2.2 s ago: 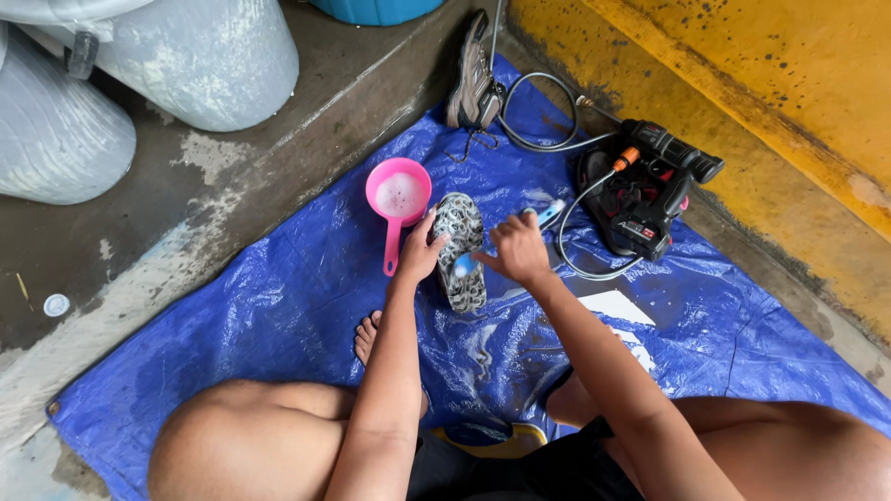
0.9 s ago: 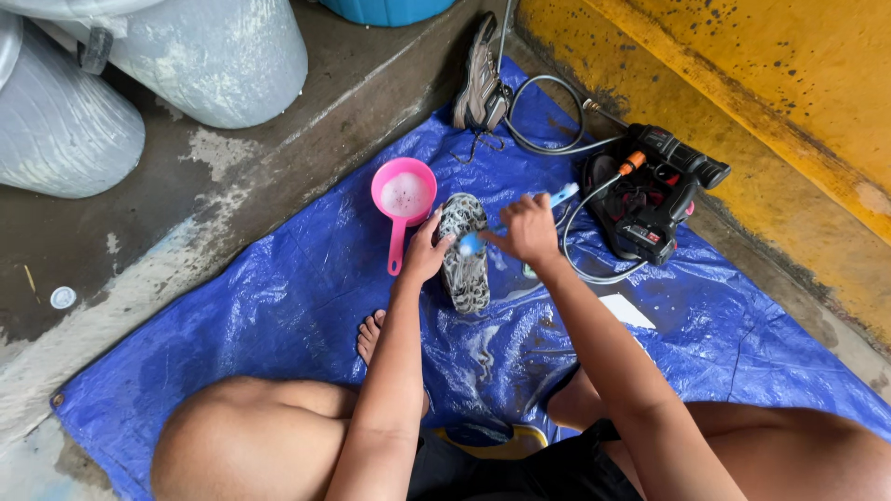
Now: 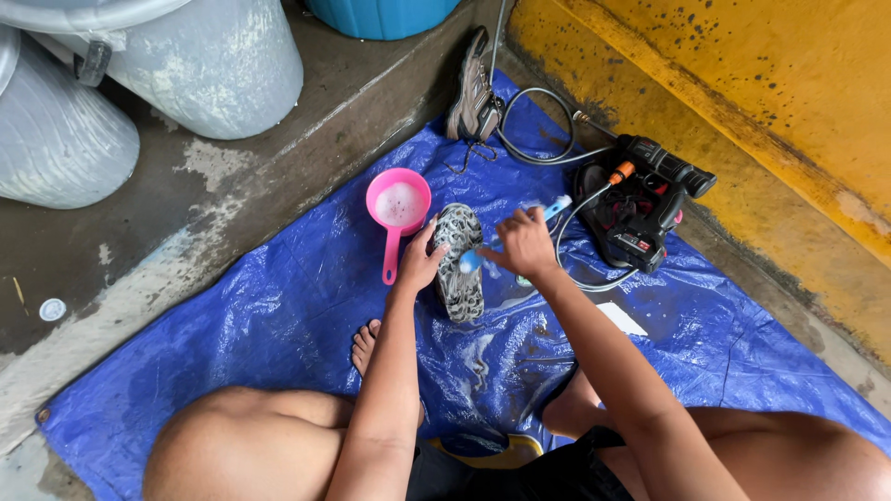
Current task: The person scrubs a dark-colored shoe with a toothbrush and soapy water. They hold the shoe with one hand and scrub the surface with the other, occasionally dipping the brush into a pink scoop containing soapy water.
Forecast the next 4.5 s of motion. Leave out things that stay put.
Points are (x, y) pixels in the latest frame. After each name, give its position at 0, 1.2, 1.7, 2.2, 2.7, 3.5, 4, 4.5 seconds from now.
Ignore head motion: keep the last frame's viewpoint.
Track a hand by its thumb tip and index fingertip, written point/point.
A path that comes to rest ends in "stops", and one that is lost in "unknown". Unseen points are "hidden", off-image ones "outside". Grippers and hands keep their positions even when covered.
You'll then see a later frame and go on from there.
dark brown hiking shoe: (459, 263) (463, 265) (468, 272) (468, 270) (466, 292) (469, 256) stops
blue and white scrubbing brush: (517, 231) (527, 239) (513, 223) (515, 230) (510, 269) (506, 252) (495, 255) (491, 258)
left hand: (449, 244)/(439, 214) (451, 249)/(443, 216) (467, 256)/(454, 227) (460, 269)/(450, 210) (466, 286)/(469, 262) (459, 246)/(478, 220) (469, 243)/(475, 226) (464, 249)/(471, 229)
right hand: (479, 252)/(503, 240) (488, 249)/(517, 242) (471, 231)/(502, 228) (495, 229)/(514, 249) (487, 278)/(488, 266) (476, 261)/(489, 248) (466, 260)/(480, 255) (461, 265)/(476, 259)

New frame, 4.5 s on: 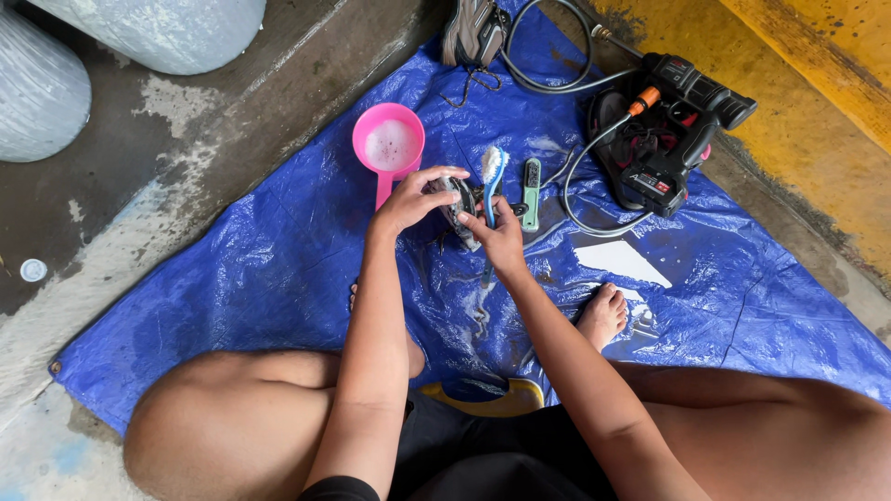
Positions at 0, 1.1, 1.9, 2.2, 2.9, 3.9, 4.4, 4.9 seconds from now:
dark brown hiking shoe: (459, 210) (451, 211) (463, 204) (472, 204) (475, 201) stops
blue and white scrubbing brush: (490, 207) (475, 222) (465, 200) (472, 252) (472, 211) (476, 240) (482, 233) (482, 226)
left hand: (459, 198)/(468, 174) (430, 192)/(444, 163) (445, 179)/(444, 166) (442, 174)/(444, 152) (446, 172)/(447, 153) stops
right hand: (457, 215)/(474, 208) (459, 223)/(453, 208) (455, 202)/(452, 170) (464, 252)/(459, 219) (463, 212)/(460, 179) (468, 239)/(467, 209) (468, 231)/(470, 202) (470, 224)/(471, 194)

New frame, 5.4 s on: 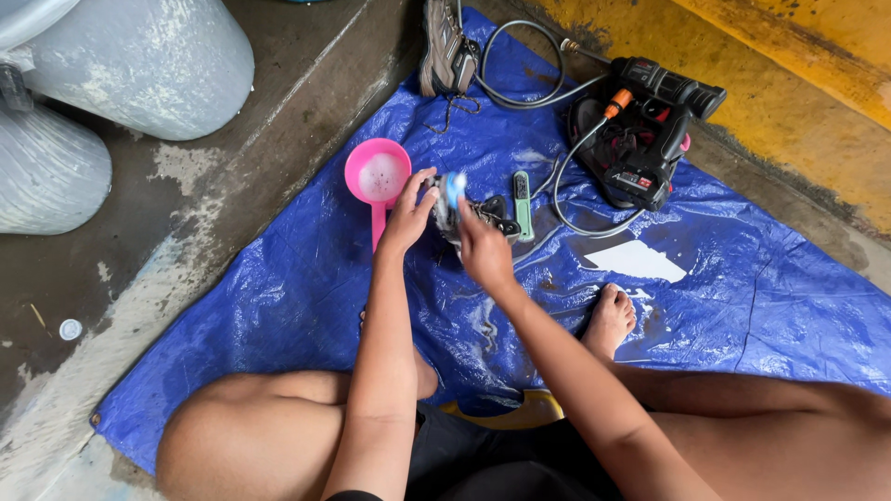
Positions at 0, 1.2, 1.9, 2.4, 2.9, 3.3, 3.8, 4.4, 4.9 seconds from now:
dark brown hiking shoe: (469, 218) (452, 234) (464, 239) (462, 236) stops
blue and white scrubbing brush: (472, 227) (481, 229) (498, 217) (501, 208) (501, 209) (498, 212) (504, 221) stops
left hand: (436, 191)/(437, 168) (437, 213)/(436, 176) (447, 212)/(446, 175) (445, 210)/(440, 175) (444, 210)/(440, 173) (442, 209)/(440, 172) (432, 188)/(437, 172) stops
right hand: (457, 228)/(455, 200) (478, 226)/(478, 201) (478, 218)/(455, 206) (480, 208)/(461, 191) (481, 209)/(463, 192) (483, 213)/(460, 194) (492, 223)/(458, 215) stops

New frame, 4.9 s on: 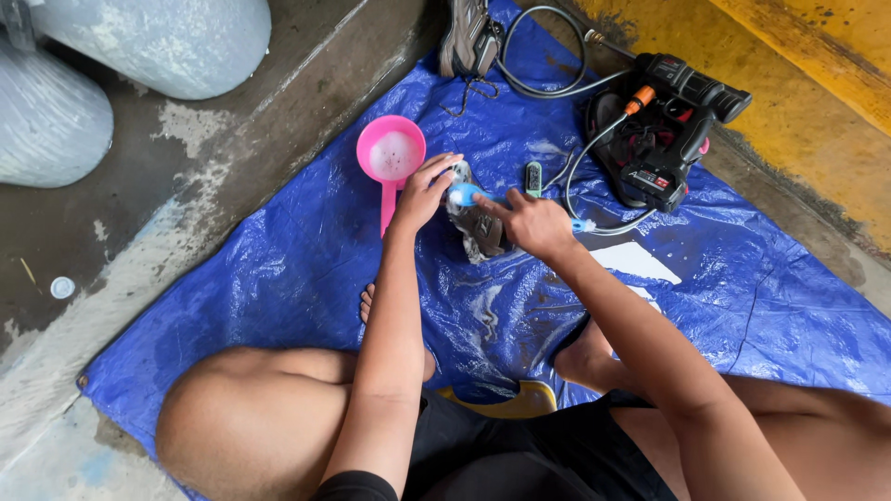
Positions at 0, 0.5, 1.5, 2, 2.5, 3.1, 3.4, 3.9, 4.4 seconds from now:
blue and white scrubbing brush: (521, 210) (522, 213) (528, 211) (525, 206) (525, 199) (522, 203) (520, 212) (521, 216) (535, 199)
right hand: (507, 213)/(478, 200) (509, 216)/(478, 206) (514, 217)/(483, 211) (513, 212)/(477, 204) (514, 202)/(479, 190) (509, 209)/(477, 200) (508, 222)/(472, 214) (510, 217)/(476, 210) (509, 203)/(489, 185)

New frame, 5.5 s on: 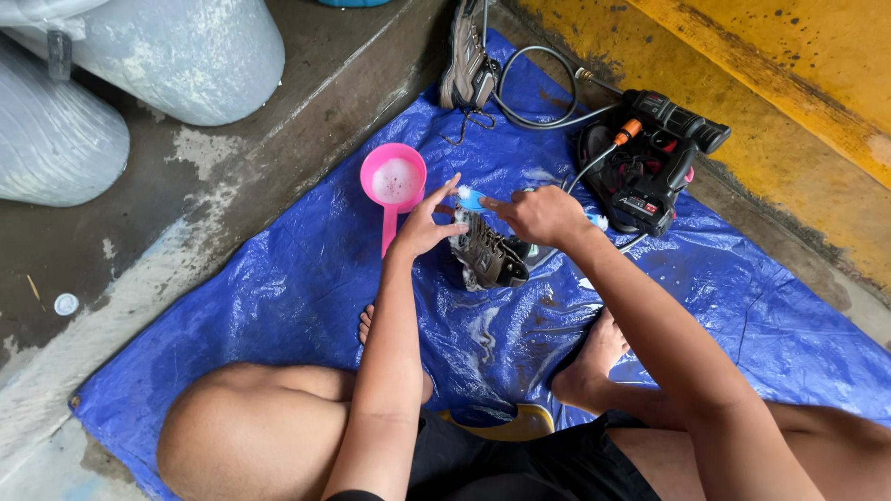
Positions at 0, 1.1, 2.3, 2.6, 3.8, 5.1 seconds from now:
dark brown hiking shoe: (483, 252) (481, 252) (469, 258) (468, 258) (455, 258) (447, 239)
blue and white scrubbing brush: (532, 210) (532, 221) (496, 245) (494, 243) (509, 256) (482, 229)
left hand: (467, 230)/(456, 174) (459, 231)/(463, 188) (457, 224)/(458, 196) (456, 224)/(454, 196) (444, 215)/(458, 193) (442, 198)/(458, 178)
right hand: (503, 211)/(487, 206) (510, 228)/(488, 224) (487, 240)/(476, 222) (485, 240)/(473, 222) (497, 250)/(482, 230) (470, 226)/(451, 208)

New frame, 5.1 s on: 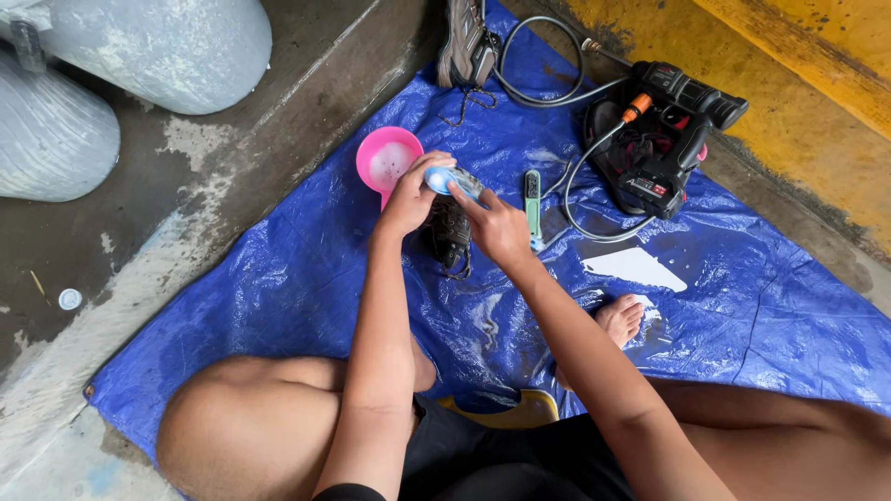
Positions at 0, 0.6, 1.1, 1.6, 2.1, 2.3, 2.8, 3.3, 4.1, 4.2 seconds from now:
blue and white scrubbing brush: (483, 212) (494, 217) (481, 213) (488, 211) (516, 209) (520, 221) (510, 223) (507, 226) (489, 212) (488, 210)
right hand: (471, 208)/(450, 190) (477, 208)/(466, 188) (466, 208)/(455, 188) (471, 205)/(454, 189) (496, 201)/(481, 182) (502, 213)/(495, 195) (496, 215)/(488, 194) (495, 218)/(487, 195) (474, 204)/(465, 181) (472, 202)/(463, 180)

